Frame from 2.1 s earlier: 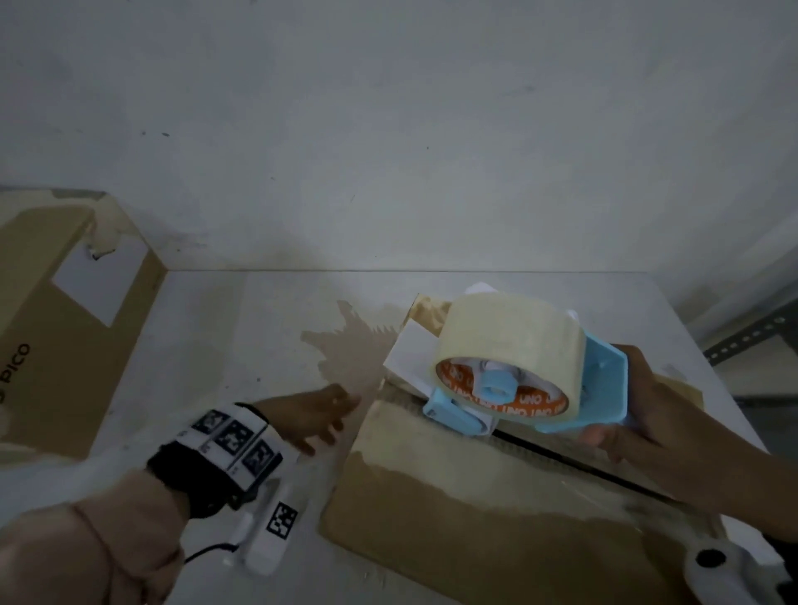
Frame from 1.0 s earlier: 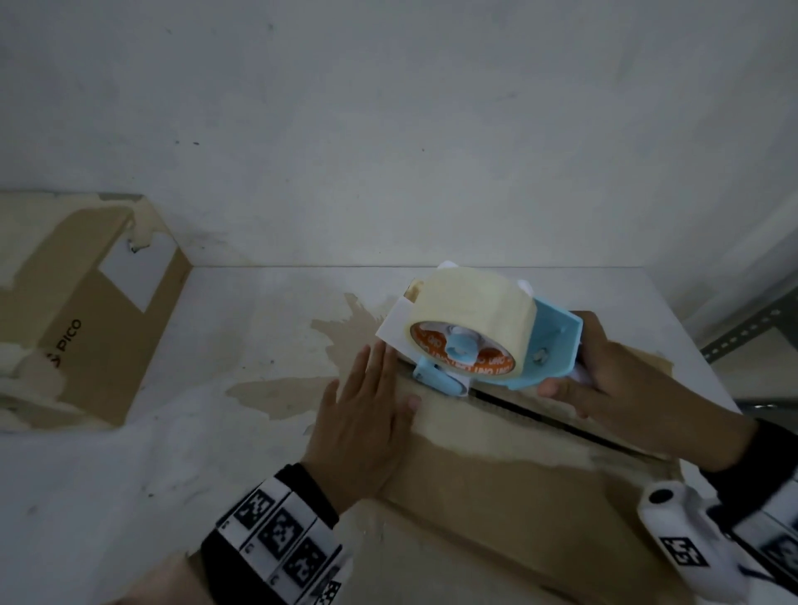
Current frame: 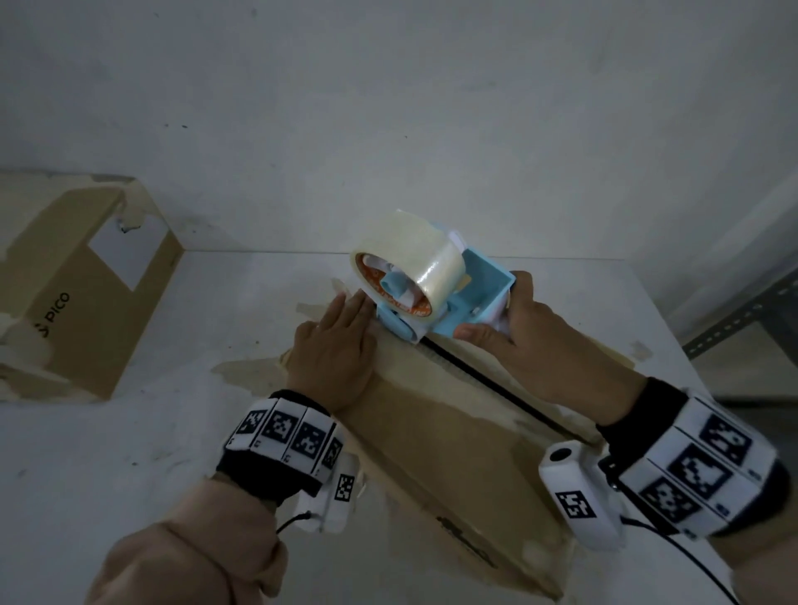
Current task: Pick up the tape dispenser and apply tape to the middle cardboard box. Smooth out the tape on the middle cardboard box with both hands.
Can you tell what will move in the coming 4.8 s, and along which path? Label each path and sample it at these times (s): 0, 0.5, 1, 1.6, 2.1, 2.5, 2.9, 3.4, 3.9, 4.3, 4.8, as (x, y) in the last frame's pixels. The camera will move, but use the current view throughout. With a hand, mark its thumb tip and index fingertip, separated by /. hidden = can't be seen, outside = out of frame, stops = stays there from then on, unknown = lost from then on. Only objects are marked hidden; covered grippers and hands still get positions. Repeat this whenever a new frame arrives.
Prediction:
blue tape dispenser with clear tape roll: (426, 278) (516, 334) (509, 327) (479, 282) (602, 374) (618, 390) (671, 451) (661, 461) (685, 520) (614, 454) (606, 454)
cardboard box with torn centre seam: (455, 399) (453, 405) (445, 397) (441, 358) (444, 355) (443, 354) (443, 355) (442, 352) (445, 352) (448, 351) (452, 346)
left hand: (377, 325)/(373, 291) (373, 324)/(375, 292) (420, 362)/(394, 319) (417, 323)/(405, 287) (408, 322)/(397, 288) (407, 322)/(397, 290) (406, 321)/(397, 289) (408, 323)/(398, 290) (409, 322)/(398, 289) (432, 325)/(416, 292) (558, 432)/(517, 349)
right hand: (458, 330)/(482, 288) (555, 408)/(572, 351) (551, 395)/(570, 348) (505, 338)/(532, 298) (649, 466)/(659, 395) (683, 494)/(691, 422) (704, 541)/(725, 470) (728, 557)/(701, 477) (709, 601)/(744, 527) (616, 514)/(659, 478) (624, 510)/(643, 469)

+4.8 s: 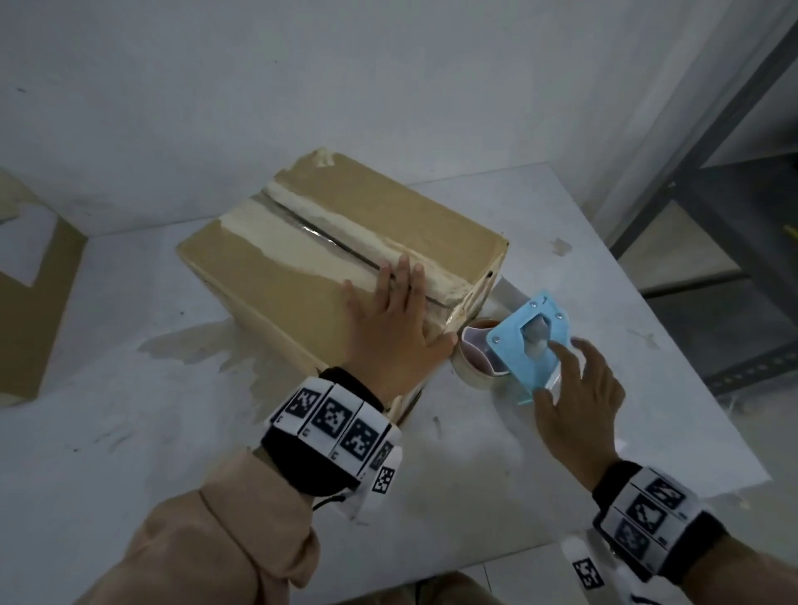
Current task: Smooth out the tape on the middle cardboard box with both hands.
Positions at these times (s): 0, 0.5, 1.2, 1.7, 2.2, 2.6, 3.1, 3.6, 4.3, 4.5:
cardboard box with torn centre seam: (349, 268) (336, 281) (337, 281) (327, 267) (328, 267) (326, 267) (319, 256) (299, 232) (314, 242) (316, 243)
left hand: (458, 326)/(415, 259) (380, 347)/(358, 276) (318, 250)/(302, 220) (306, 214)/(288, 189) (277, 204)/(269, 175) (289, 200)/(279, 169) (301, 241)/(300, 203) (286, 269)/(280, 243) (298, 308)/(294, 285) (309, 304)/(298, 294)
right hand: (534, 385)/(551, 346) (388, 343)/(387, 303) (377, 348)/(384, 307) (359, 329)/(365, 290) (350, 326)/(345, 297) (349, 326)/(344, 293) (332, 315)/(336, 285) (288, 277)/(307, 283) (309, 296)/(318, 288) (310, 303)/(323, 289)

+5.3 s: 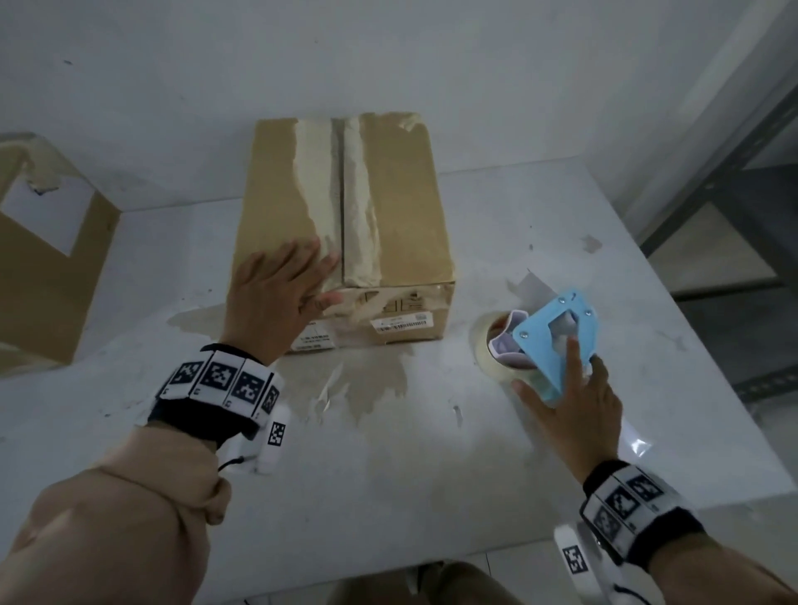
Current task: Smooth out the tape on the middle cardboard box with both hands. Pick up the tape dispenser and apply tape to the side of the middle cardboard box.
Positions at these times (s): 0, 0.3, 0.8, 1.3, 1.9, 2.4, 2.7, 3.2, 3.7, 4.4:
blue tape dispenser with clear tape roll: (544, 341) (543, 326) (538, 178) (377, 118) (333, 148) (316, 174) (306, 187) (318, 201) (296, 210) (309, 225)
left hand: (340, 285)/(328, 267) (343, 289)/(328, 279) (336, 279)/(331, 263) (283, 213)/(310, 238) (274, 222)/(286, 217) (266, 267)/(261, 238) (242, 250)/(239, 232) (225, 272)/(223, 275) (217, 284)/(213, 290) (207, 282)/(208, 288)
right hand: (513, 377)/(568, 335) (538, 362)/(575, 313) (563, 209)/(542, 199) (404, 167)/(424, 143) (364, 164)/(362, 112) (346, 174)/(355, 130) (350, 223)/(339, 122) (352, 248)/(348, 149) (326, 262)/(322, 165) (340, 258)/(334, 168)

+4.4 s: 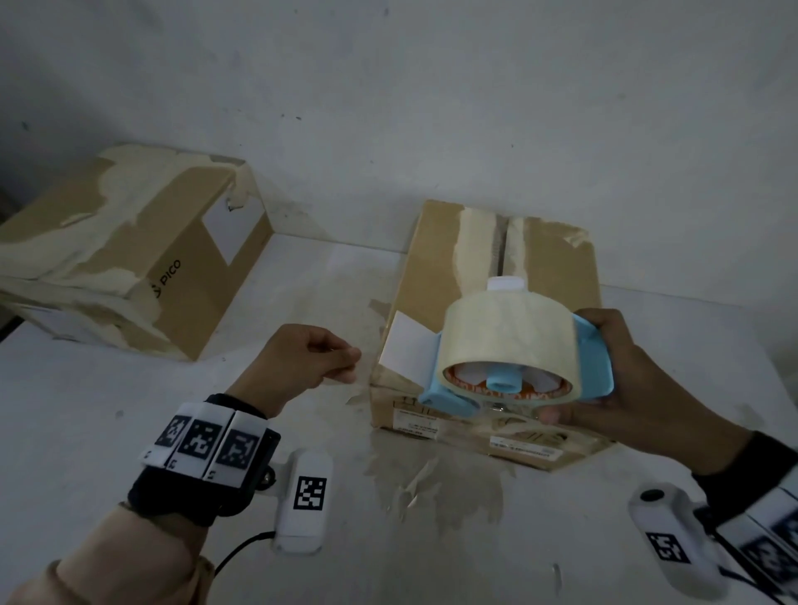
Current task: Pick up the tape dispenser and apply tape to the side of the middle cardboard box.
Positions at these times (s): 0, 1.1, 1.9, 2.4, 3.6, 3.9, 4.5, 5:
blue tape dispenser with clear tape roll: (509, 355) (505, 363) (510, 356) (514, 360) (536, 347) (564, 362) (655, 408) (741, 472)
cardboard box with torn centre seam: (496, 331) (496, 331) (496, 331) (494, 335) (477, 320) stops
left hand: (359, 350)/(357, 355) (359, 370)/(361, 380) (366, 373)/(367, 393) (383, 360)/(390, 394) (370, 309)/(367, 330) (407, 330)/(363, 292) (424, 336)/(374, 296) (419, 334)/(370, 299)
right hand: (565, 430)/(570, 320) (558, 441)/(562, 327) (555, 433)/(568, 327) (557, 437)/(568, 329) (586, 432)/(612, 339) (595, 452)/(627, 354) (691, 492)/(712, 378) (779, 567)/(790, 451)

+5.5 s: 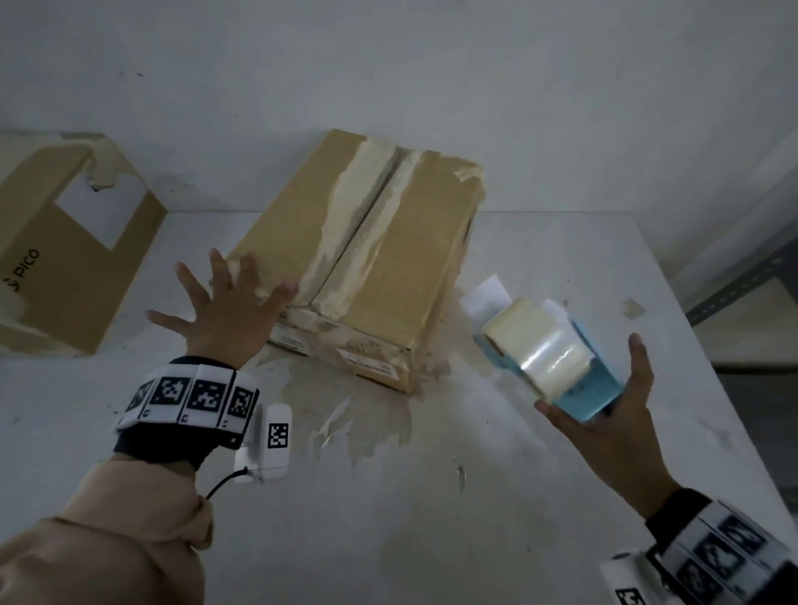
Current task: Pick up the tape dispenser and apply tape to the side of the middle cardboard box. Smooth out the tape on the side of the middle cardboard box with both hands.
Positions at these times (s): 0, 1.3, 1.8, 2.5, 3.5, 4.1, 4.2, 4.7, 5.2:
blue tape dispenser with clear tape roll: (549, 355) (438, 374) stops
cardboard box with torn centre seam: (359, 256) (316, 252) (294, 248) (311, 246) (302, 242) (310, 243) (312, 241) (313, 245) (281, 239)
left hand: (293, 277)/(251, 253) (294, 282)/(298, 248) (279, 284)/(329, 249) (289, 305)/(299, 279) (314, 318)/(307, 295) (358, 321)/(361, 297) (358, 320)/(361, 299) (356, 321)/(355, 305) (238, 329)/(264, 250)
right hand: (536, 417)/(626, 337) (362, 390)/(417, 330) (303, 281)/(332, 250) (333, 320)/(358, 291) (368, 331)/(374, 284) (413, 317)/(412, 306) (418, 322)/(411, 303) (433, 313)/(416, 299) (319, 302)/(339, 282)

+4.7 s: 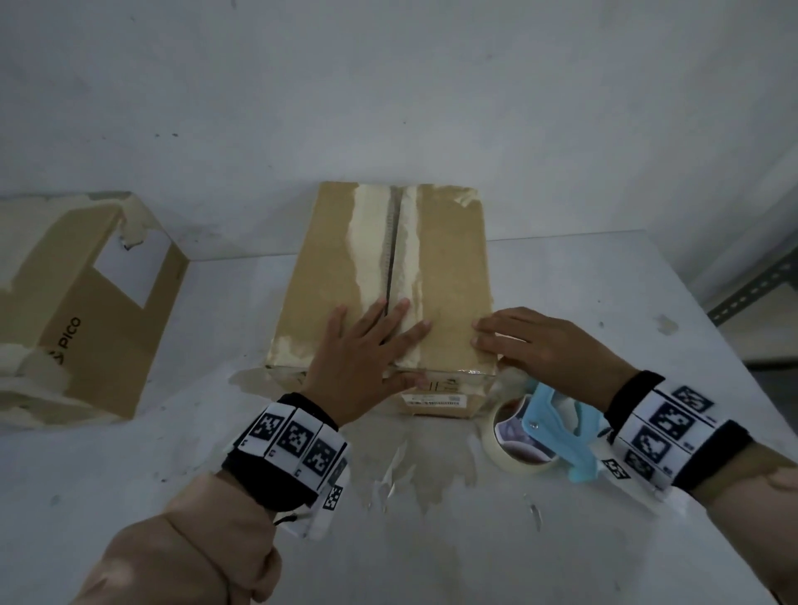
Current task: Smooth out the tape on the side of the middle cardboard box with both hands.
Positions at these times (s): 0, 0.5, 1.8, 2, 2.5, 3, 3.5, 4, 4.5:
left hand: (427, 367)/(412, 348) (326, 391)/(321, 300) (273, 360)/(313, 331) (287, 370)/(286, 324) (255, 378)/(266, 374) (293, 371)/(311, 343) (311, 406)/(314, 331) (335, 389)/(322, 333) (371, 363)/(361, 327)
right hand: (499, 352)/(478, 338) (397, 354)/(402, 328) (416, 356)/(415, 328) (414, 356)/(415, 330) (416, 354)/(416, 331) (414, 354)/(416, 332) (412, 354)/(415, 329) (398, 367)/(409, 327) (400, 358)/(397, 333)

